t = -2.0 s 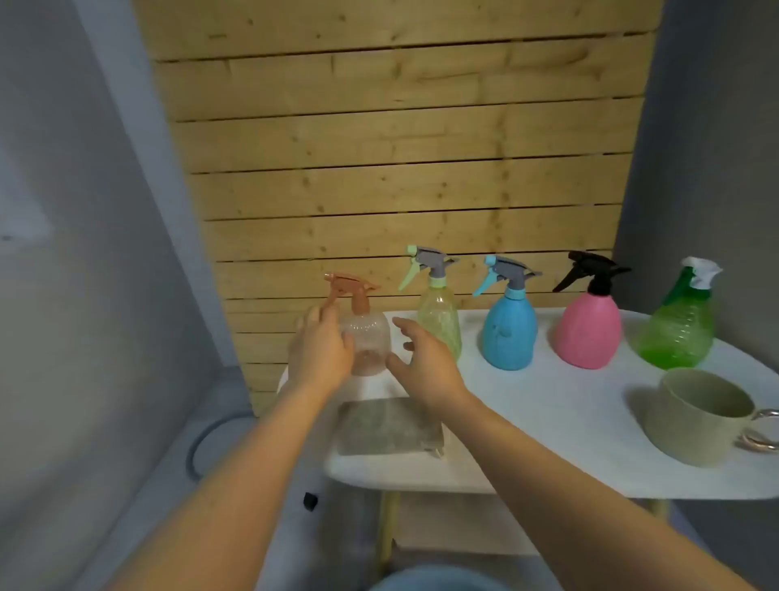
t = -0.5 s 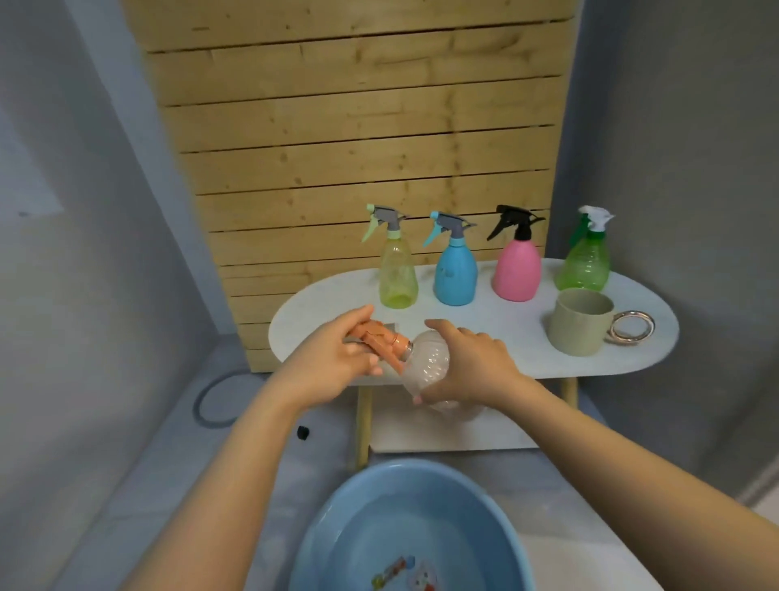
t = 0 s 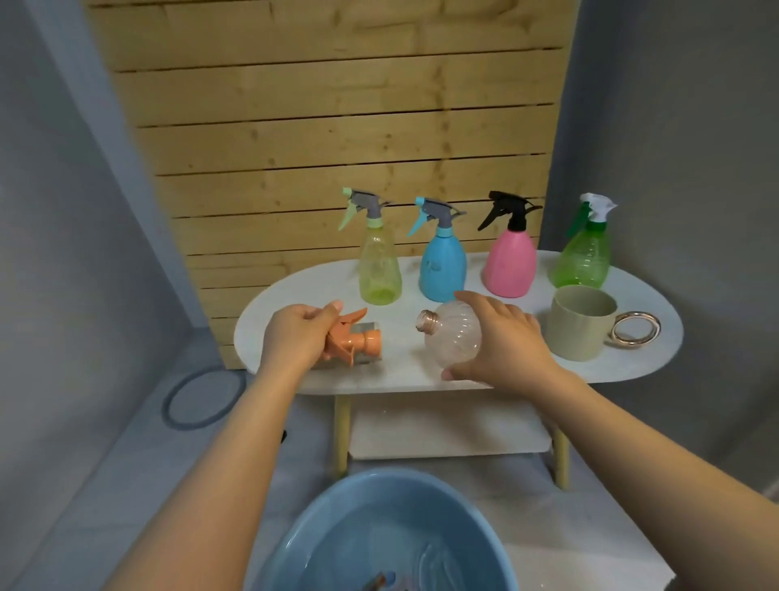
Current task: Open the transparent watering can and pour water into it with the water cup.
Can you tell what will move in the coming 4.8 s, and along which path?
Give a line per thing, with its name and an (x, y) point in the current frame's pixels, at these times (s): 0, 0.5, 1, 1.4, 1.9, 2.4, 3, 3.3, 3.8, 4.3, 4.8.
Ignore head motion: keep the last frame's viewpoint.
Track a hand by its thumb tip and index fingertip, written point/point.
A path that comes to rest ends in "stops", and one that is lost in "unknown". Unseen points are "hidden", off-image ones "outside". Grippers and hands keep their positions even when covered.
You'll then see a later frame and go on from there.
transparent ribbed spray bottle: (460, 334) (525, 352) (515, 352) (506, 341) (511, 335) (512, 333) (403, 421) (359, 496) (326, 550) (333, 553) (331, 556)
orange spray nozzle with tube: (349, 339) (386, 335) (417, 354) (440, 355) (426, 362) stops
beige mug with gold ring handle: (581, 322) (581, 322) (581, 322) (581, 322) (581, 322) (570, 322) (504, 400) (444, 479) (402, 551) (402, 579) (414, 583)
left hand: (335, 298)/(334, 328) (368, 320)/(379, 331) (407, 337)/(399, 349) (449, 340)/(429, 322) (541, 357)/(483, 293) (535, 352)/(482, 291) (435, 458)/(380, 379) (384, 519)/(337, 461) (351, 577)/(303, 530) (358, 579)/(310, 530) (350, 589)/(308, 530)
right hand: (440, 372)/(458, 288) (491, 342)/(546, 317) (484, 338)/(530, 314) (487, 330)/(518, 297) (591, 291)/(601, 269) (637, 322)/(626, 323) (560, 368)/(569, 382) (460, 452)/(475, 458) (421, 540)/(413, 520) (415, 561)/(403, 546) (436, 561)/(447, 557)

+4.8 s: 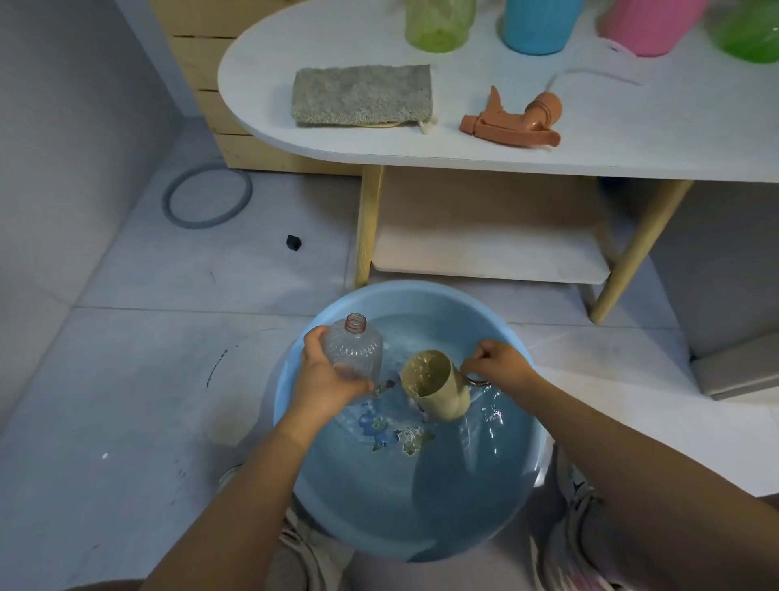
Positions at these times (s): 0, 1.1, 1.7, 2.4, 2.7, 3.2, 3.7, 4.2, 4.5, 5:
transparent ribbed spray bottle: (353, 352) (376, 351) (384, 353) (386, 353) (387, 354) stops
beige mug with gold ring handle: (436, 384) (428, 311) (428, 306) (429, 300) (429, 297) (427, 295) (426, 291) stops
left hand: (373, 381)/(329, 327) (397, 380)/(347, 316) (403, 382)/(357, 317) (405, 383)/(358, 317) (404, 383)/(360, 318) (405, 383)/(363, 320) (408, 383)/(363, 321) stops
right hand: (463, 368)/(478, 366) (457, 301)/(480, 307) (458, 294)/(477, 301) (455, 284)/(476, 291) (457, 282)/(478, 290) (453, 282)/(475, 290) (452, 281)/(475, 286) (451, 287)/(475, 293) (450, 286)/(473, 294) (445, 285)/(470, 297)

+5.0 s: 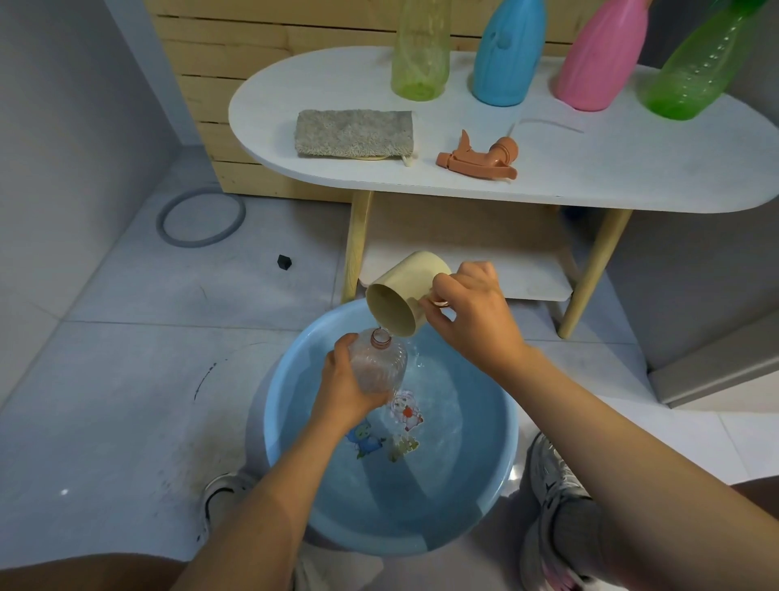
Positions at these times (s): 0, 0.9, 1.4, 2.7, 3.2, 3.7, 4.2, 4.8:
transparent ribbed spray bottle: (377, 362) (374, 361) (338, 362) (348, 364) (361, 361) (364, 359) stops
beige mug with gold ring handle: (407, 294) (412, 291) (428, 382) (417, 363) (408, 320) (405, 310) stops
left hand: (396, 386)/(353, 331) (397, 387)/(350, 330) (367, 386)/(318, 340) (376, 391)/(325, 337) (389, 386)/(338, 328) stops
right hand: (424, 291)/(446, 302) (436, 289)/(455, 296) (449, 390)/(447, 376) (448, 354)/(469, 373) (440, 313)/(464, 333) (436, 308)/(452, 322) stops

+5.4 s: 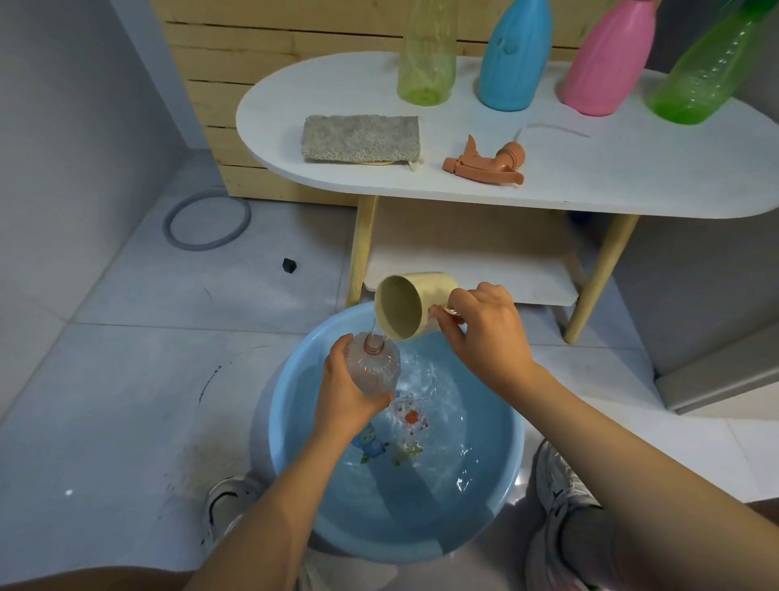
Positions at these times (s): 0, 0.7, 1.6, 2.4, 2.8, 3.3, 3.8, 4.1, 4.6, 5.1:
transparent ribbed spray bottle: (372, 364) (373, 365) (377, 366) (378, 369) (379, 369) (380, 369) (379, 366) (369, 365) (351, 368) (350, 361)
beige mug with gold ring handle: (413, 306) (413, 302) (411, 301) (405, 302) (403, 299) (401, 300) (408, 303) (426, 319) (430, 388) (418, 379)
left hand: (399, 390)/(351, 333) (400, 389)/(350, 333) (401, 393)/(355, 334) (401, 396)/(357, 336) (404, 393)/(357, 336) (406, 392)/(358, 338) (403, 392)/(355, 336) (398, 394)/(347, 337) (381, 393)/(331, 341) (384, 386)/(327, 336)
right hand: (441, 310)/(461, 320) (439, 309)/(461, 319) (433, 309)/(454, 321) (426, 311)/(446, 323) (424, 308)/(444, 319) (424, 309)/(442, 318) (434, 311)/(454, 324) (452, 322)/(466, 334) (447, 382)/(444, 381) (437, 367)/(459, 380)

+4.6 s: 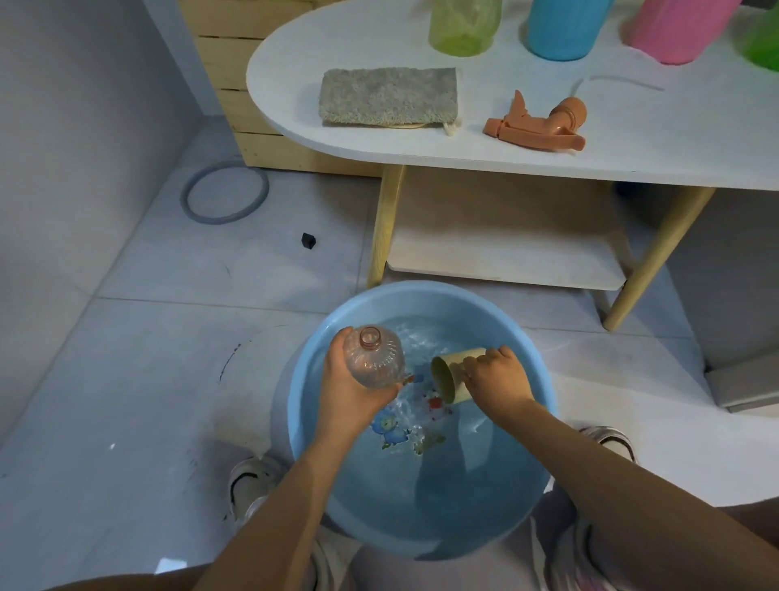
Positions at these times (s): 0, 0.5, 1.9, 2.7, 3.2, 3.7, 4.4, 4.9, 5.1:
transparent ribbed spray bottle: (374, 356) (373, 348) (376, 354) (396, 355) stops
beige mug with gold ring handle: (456, 377) (445, 369) (446, 327) (435, 295) (437, 289) (438, 285) stops
left hand: (406, 384)/(352, 326) (408, 376)/(348, 321) (412, 381)/(354, 323) (429, 381)/(374, 319) stops
right hand: (475, 372)/(472, 370) (466, 356)/(490, 371) (477, 318)/(502, 337) (467, 296)/(488, 308) (470, 289)/(493, 305) (470, 286)/(493, 301) (465, 287)/(489, 305) (463, 286)/(484, 304) (460, 289)/(482, 305)

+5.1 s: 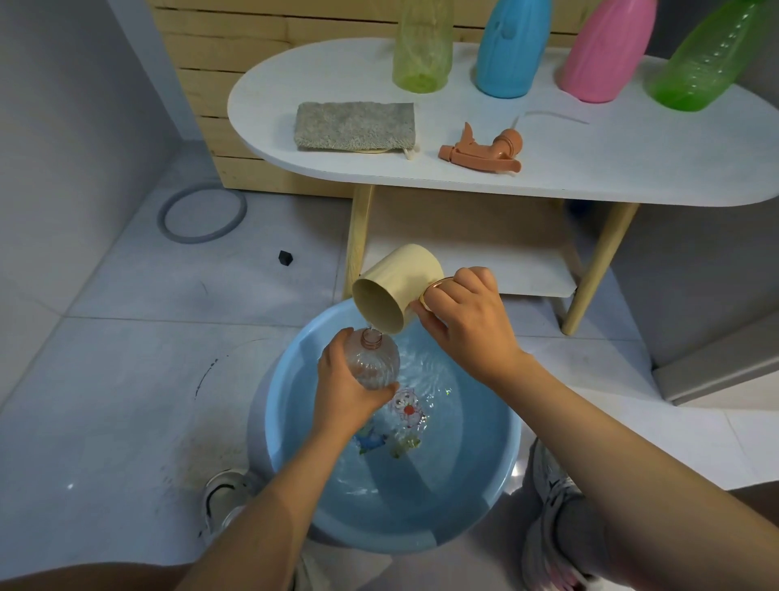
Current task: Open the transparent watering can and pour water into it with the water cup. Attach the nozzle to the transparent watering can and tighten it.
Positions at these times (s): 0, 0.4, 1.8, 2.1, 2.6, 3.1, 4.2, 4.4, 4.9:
transparent ribbed spray bottle: (372, 358) (372, 358) (347, 324) (364, 257) (449, 177) (459, 170) (399, 170) (394, 181) (399, 215)
orange spray nozzle with tube: (483, 154) (483, 154) (483, 154) (483, 154) (483, 154) (483, 154) (476, 162) (558, 37) outside
beige mug with gold ring handle: (397, 288) (394, 288) (450, 315) (626, 208) outside outside outside stops
left hand: (399, 384)/(351, 328) (399, 384)/(352, 328) (382, 355)/(335, 290) (405, 288)/(346, 197) (492, 218)/(434, 105) (494, 210)/(443, 107) (438, 205)/(382, 102) (432, 221)/(382, 117) (427, 248)/(387, 157)
right hand: (421, 291)/(441, 305) (420, 294)/(438, 306) (463, 297)/(482, 315) (517, 238)/(541, 257) (716, 105)/(696, 138) (701, 117)/(688, 152) (480, 157)/(486, 147) (554, 5)/(549, 37) outside

